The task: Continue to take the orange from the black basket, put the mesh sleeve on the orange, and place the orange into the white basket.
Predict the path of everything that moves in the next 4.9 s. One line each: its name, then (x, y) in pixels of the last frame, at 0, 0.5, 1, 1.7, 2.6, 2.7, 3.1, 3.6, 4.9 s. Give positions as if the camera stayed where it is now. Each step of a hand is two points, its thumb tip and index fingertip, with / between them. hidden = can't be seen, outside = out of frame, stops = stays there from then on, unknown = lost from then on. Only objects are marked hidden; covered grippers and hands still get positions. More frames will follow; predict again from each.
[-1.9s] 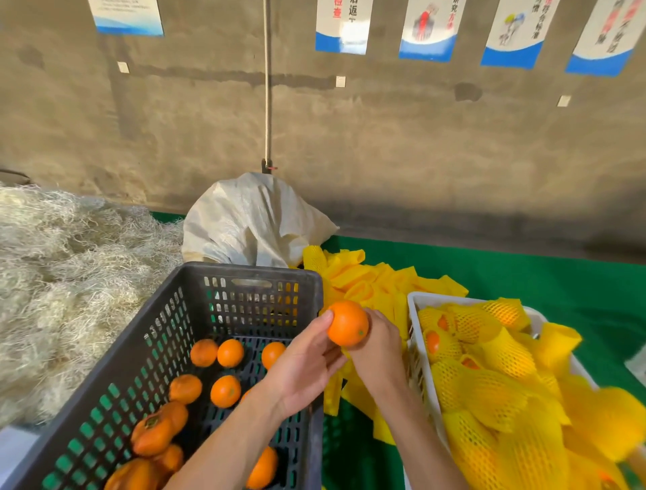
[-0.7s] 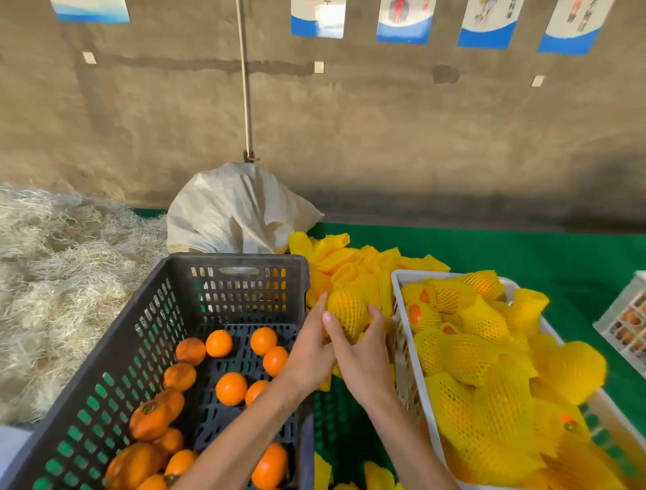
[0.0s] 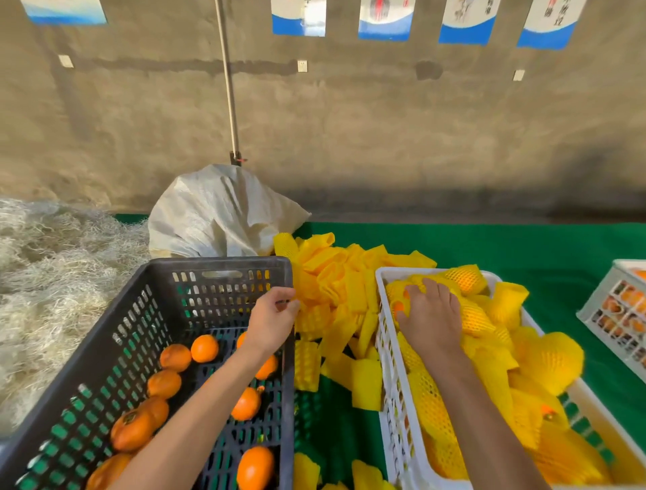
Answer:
orange: (387, 311) (427, 310) stops
yellow mesh sleeve: (424, 286) (424, 308) stops
orange: (266, 366) (266, 366) (266, 367) (302, 313) (286, 317) (289, 314) (326, 341) (353, 377) (479, 311)
yellow mesh sleeve: (307, 366) (307, 366) (309, 370) hidden (301, 311) (305, 310) (335, 333) (355, 377) (477, 304)
left hand: (297, 298)/(296, 288) (264, 381)/(263, 341) (264, 380)/(260, 347) (300, 304)/(318, 298) (312, 311)/(282, 317) (314, 308)/(283, 305) (335, 340)/(333, 318) (372, 382)/(350, 348) (455, 339)/(446, 286)
right hand: (397, 306)/(409, 283) (306, 373)/(308, 345) (307, 360)/(310, 356) (302, 321)/(315, 299) (324, 324)/(323, 302) (326, 322)/(328, 303) (343, 351)/(356, 344) (383, 362)/(377, 356) (470, 314)/(507, 290)

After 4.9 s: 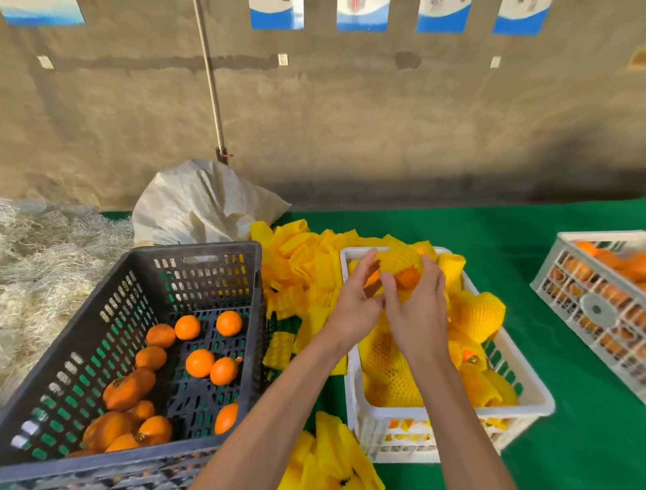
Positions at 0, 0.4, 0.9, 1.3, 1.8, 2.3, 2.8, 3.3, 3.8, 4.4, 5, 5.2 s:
orange: (401, 271) (449, 317) stops
yellow mesh sleeve: (399, 265) (448, 314) stops
orange: (224, 371) (224, 371) (224, 371) (225, 341) (227, 295) (260, 286) (269, 308) (267, 290) (269, 294) (259, 287) (296, 289) (338, 275)
yellow mesh sleeve: (279, 350) (279, 350) (279, 350) (282, 340) (277, 280) (283, 292) (268, 283) (276, 279) (276, 284) (267, 287) (299, 283) (345, 269)
left hand: (383, 294)/(377, 253) (356, 279)/(364, 269) (236, 369)/(232, 342) unknown
right hand: (389, 272)/(422, 252) (382, 282)/(379, 274) (291, 352)/(287, 337) (282, 352)/(283, 343) (285, 278)/(290, 283) (275, 285)/(271, 290) (272, 279)/(275, 283) (283, 281)/(279, 272) (290, 288)/(286, 277) (282, 280)/(283, 282) (316, 293)/(318, 265) (352, 294)/(359, 264)

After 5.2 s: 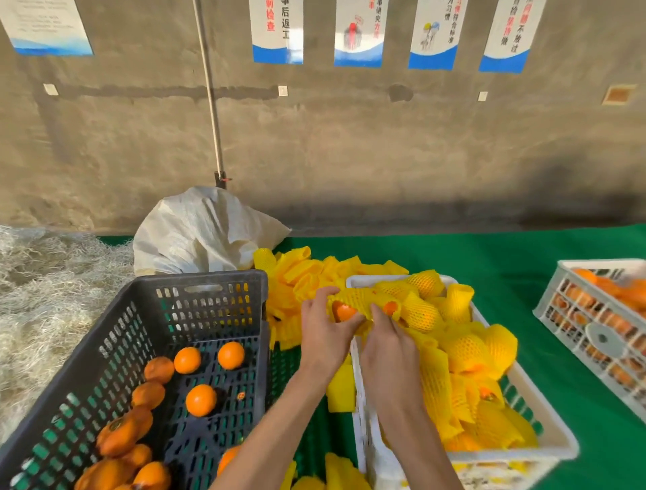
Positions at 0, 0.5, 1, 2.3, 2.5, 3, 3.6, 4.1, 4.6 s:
orange: (350, 308) (432, 321) stops
yellow mesh sleeve: (357, 302) (437, 320) stops
orange: (201, 400) (201, 400) (201, 400) (270, 325) (278, 338) (284, 355) (285, 347) (297, 326) (414, 297)
yellow mesh sleeve: hidden hidden (308, 361) (298, 318) (307, 328) (311, 344) (296, 328) (305, 319) (409, 288)
left hand: (362, 314)/(340, 287) (372, 301)/(377, 289) (227, 366)/(216, 355) (280, 329)/(270, 314) (271, 324)/(284, 322) (291, 347)/(287, 352) (291, 327)/(292, 332) (308, 329)/(283, 317) (385, 315)/(392, 289)
right hand: (369, 331)/(374, 299) (390, 327)/(396, 314) (304, 365)/(310, 340) (298, 318)/(307, 312) (302, 331)/(308, 319) (306, 335)/(307, 323) (303, 339)/(308, 314) (323, 335)/(324, 314) (400, 309)/(429, 281)

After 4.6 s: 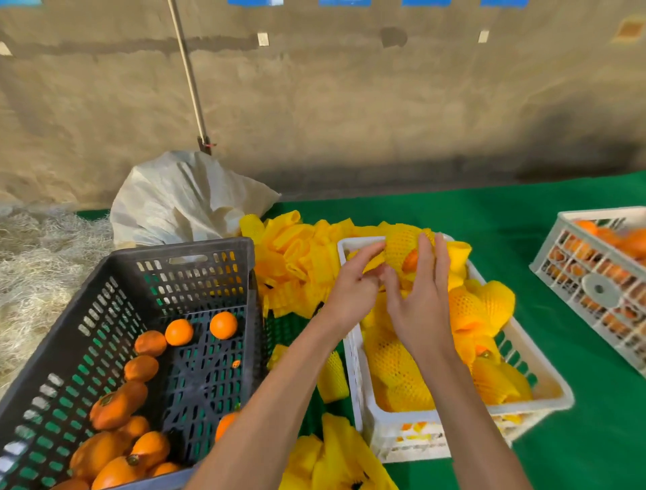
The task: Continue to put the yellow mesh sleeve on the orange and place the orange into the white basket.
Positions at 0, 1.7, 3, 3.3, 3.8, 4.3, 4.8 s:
orange: (408, 257) (383, 243) stops
yellow mesh sleeve: (403, 248) (377, 241) stops
orange: (223, 324) (223, 317) (255, 298) (264, 320) (267, 299) (299, 293) (352, 254)
yellow mesh sleeve: (278, 357) (278, 357) hidden (299, 302) (276, 285) (303, 279) (354, 255)
left hand: (376, 277)/(384, 249) (231, 326)/(219, 312) (236, 280)/(277, 287) (267, 300)/(274, 310) (278, 285)/(277, 292) (311, 290)/(295, 278) (366, 250)/(339, 247)
right hand: (392, 269)/(424, 238) (281, 345)/(299, 336) (277, 303)/(283, 290) (295, 291)/(293, 289) (294, 293)/(299, 286) (332, 295)/(335, 279) (361, 293)/(378, 260)

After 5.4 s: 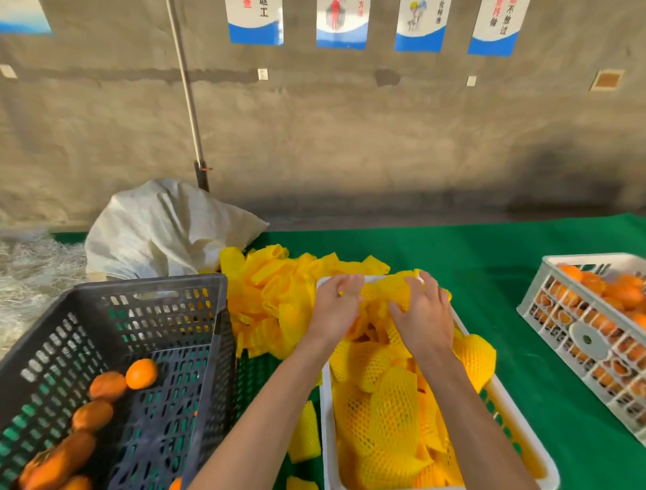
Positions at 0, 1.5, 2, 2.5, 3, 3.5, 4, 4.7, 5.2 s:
orange: (382, 293) hidden (282, 320) (431, 295) (425, 305) (410, 298) stops
yellow mesh sleeve: (384, 290) hidden (280, 318) (430, 291) (425, 298) (404, 295) stops
orange: hidden hidden (192, 304) (317, 320) (325, 323) (227, 354) (221, 365) (216, 358) (216, 357)
yellow mesh sleeve: (304, 432) (304, 432) (304, 432) (304, 432) (304, 432) (305, 428) (306, 424) (277, 358) (276, 348)

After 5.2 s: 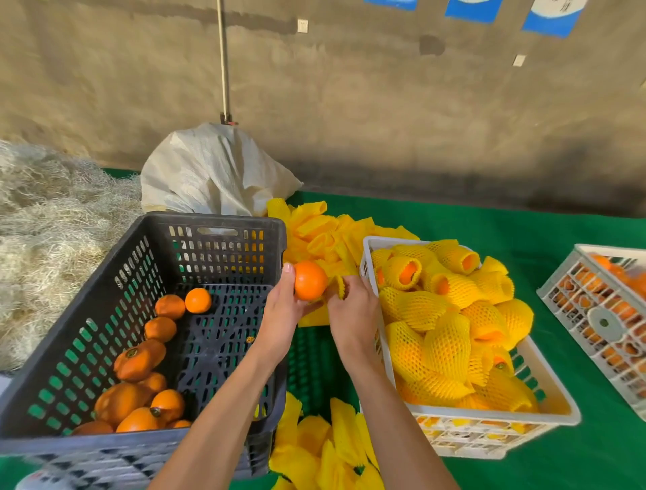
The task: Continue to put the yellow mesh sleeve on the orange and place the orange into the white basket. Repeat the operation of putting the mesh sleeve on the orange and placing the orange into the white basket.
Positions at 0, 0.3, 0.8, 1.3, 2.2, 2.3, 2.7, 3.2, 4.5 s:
orange: (308, 280) (313, 286) (323, 288) (335, 307) (323, 290) (323, 288) (313, 288) (352, 293) (552, 387)
yellow mesh sleeve: (338, 287) (342, 290) (348, 294) (346, 278) (339, 286) (333, 281) (322, 290) (357, 286) (556, 385)
left hand: (291, 262)/(313, 265) (310, 267)/(317, 270) (329, 283)/(330, 281) (350, 324)/(346, 286) (335, 290)/(332, 281) (333, 291)/(323, 275) (336, 298)/(296, 269) (362, 304)/(349, 268) (328, 295)/(334, 295)
right hand: (336, 287)/(339, 281) (327, 293)/(332, 277) (342, 290)/(333, 282) (349, 276)/(346, 294) (344, 284)/(345, 283) (345, 286)/(345, 276) (349, 301)/(348, 283) (362, 298)/(365, 286) (358, 331)/(353, 314)

